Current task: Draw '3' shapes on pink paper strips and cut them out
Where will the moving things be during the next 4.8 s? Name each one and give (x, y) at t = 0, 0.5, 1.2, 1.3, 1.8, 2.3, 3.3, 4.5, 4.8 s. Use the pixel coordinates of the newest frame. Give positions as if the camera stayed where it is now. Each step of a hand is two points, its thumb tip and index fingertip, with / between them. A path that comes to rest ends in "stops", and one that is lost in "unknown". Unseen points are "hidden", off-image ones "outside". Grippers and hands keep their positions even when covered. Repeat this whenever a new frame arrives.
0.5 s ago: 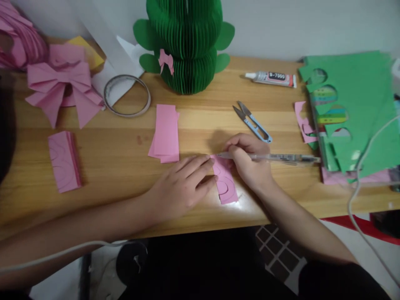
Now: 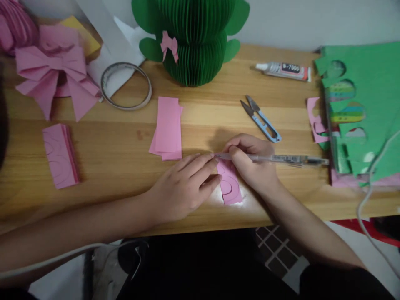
clear ballpoint pen: (271, 158) (271, 158) (273, 158) (274, 158) (274, 159) (270, 161) (275, 163) (280, 168) (281, 168)
right hand: (231, 150)/(225, 156) (229, 149)/(224, 156) (232, 149)/(228, 155) (233, 150)/(229, 156) (235, 150)/(232, 158) (229, 150)/(224, 155) (236, 150)/(232, 157) (241, 141)/(233, 158) (240, 141)/(234, 160)

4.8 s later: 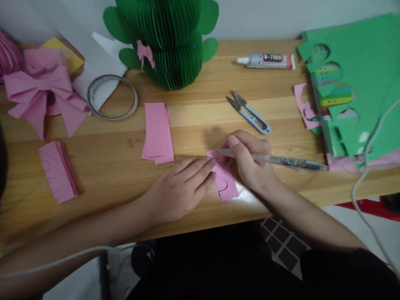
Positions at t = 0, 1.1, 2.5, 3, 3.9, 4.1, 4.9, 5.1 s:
clear ballpoint pen: (269, 158) (268, 157) (271, 155) (271, 155) (272, 156) (273, 156) (277, 157) (279, 157)
left hand: (202, 185)/(213, 175) (204, 184)/(214, 174) (203, 183)/(214, 175) (210, 188)/(217, 175) (215, 198)/(216, 177) (216, 198)/(216, 176) (215, 195)/(218, 176) (214, 195)/(217, 175)
right hand: (227, 137)/(225, 156) (230, 150)/(225, 158) (233, 151)/(229, 161) (233, 152)/(232, 160) (233, 152)/(233, 162) stops

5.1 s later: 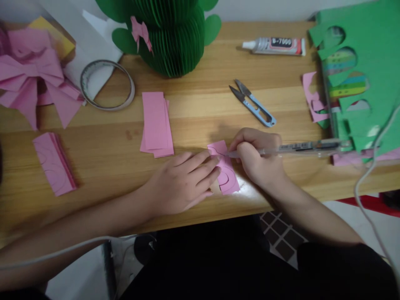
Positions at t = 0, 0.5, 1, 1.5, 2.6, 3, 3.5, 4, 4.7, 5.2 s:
clear ballpoint pen: (284, 150) (285, 150) (334, 182) (282, 173) (283, 180) (283, 180) (283, 182) (288, 182) (283, 179) (290, 181)
right hand: (239, 144)/(236, 157) (241, 145)/(236, 159) (265, 134)/(258, 141) (243, 154)/(236, 158) (244, 159)/(235, 166) (245, 161)/(235, 169) (243, 163)/(232, 171) (244, 163)/(234, 170) (243, 163)/(232, 170) (247, 160)/(238, 163)

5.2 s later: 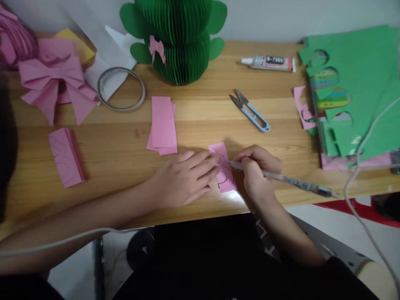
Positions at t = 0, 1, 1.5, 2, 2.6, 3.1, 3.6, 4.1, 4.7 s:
clear ballpoint pen: (281, 178) (257, 165) (257, 166) (256, 165) (266, 167) (257, 169) (268, 168) (271, 168) (268, 170)
left hand: (212, 184)/(217, 169) (213, 186)/(208, 176) (213, 185)/(208, 176) (212, 185)/(209, 176) (213, 184)/(211, 174) stops
right hand: (244, 160)/(235, 163) (226, 151)/(217, 154) (225, 150)/(217, 154) (226, 152)/(218, 155) (232, 155)/(227, 160) (225, 152)/(220, 158) (234, 156)/(227, 161) (237, 158)/(229, 163) (232, 160)/(225, 166)

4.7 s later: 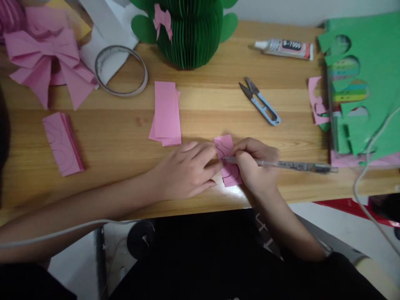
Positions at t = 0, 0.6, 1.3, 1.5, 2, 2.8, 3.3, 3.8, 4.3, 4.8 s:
clear ballpoint pen: (279, 165) (295, 162) (287, 199) (287, 199) (276, 192) (277, 192) (286, 182) (283, 175) (285, 177) (286, 178)
left hand: (217, 178)/(215, 167) (216, 178)/(218, 164) (218, 180)/(218, 165) (218, 181)/(220, 166) (217, 178)/(220, 166) (220, 198)/(226, 173) (217, 208)/(230, 173) (217, 211)/(230, 174) (217, 210)/(230, 173) (217, 208)/(229, 174)
right hand: (239, 154)/(231, 159) (264, 132)/(251, 143) (254, 164)/(245, 167) (254, 164)/(247, 165) (252, 166)/(240, 168) (254, 165)/(242, 166) (253, 158)/(245, 162) (248, 158)/(238, 162) (249, 159)/(239, 164) (251, 159)/(240, 165)

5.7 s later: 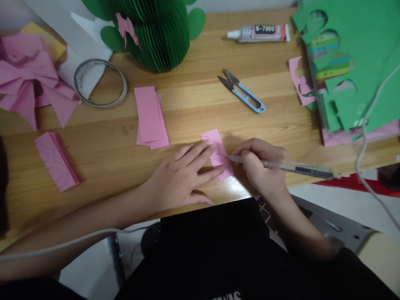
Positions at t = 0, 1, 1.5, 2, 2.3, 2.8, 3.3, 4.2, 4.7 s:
clear ballpoint pen: (281, 167) (286, 175) (289, 182) (288, 183) (291, 184) (285, 184) (288, 185) (293, 186) (293, 195)
left hand: (213, 202)/(222, 167) (213, 201)/(222, 167) (212, 201)/(222, 168) (217, 205)/(223, 163) (217, 200)/(222, 163) (215, 199)/(223, 162) (217, 197)/(222, 163) (211, 173)/(221, 163) (216, 170)/(221, 163)
right hand: (244, 153)/(234, 159) (247, 158)/(237, 164) (253, 154)/(243, 159) (251, 157)/(242, 161) (252, 161)/(242, 166) (249, 160)/(239, 167) (249, 163)/(240, 171) (254, 164)/(244, 172) (255, 171)/(244, 176)

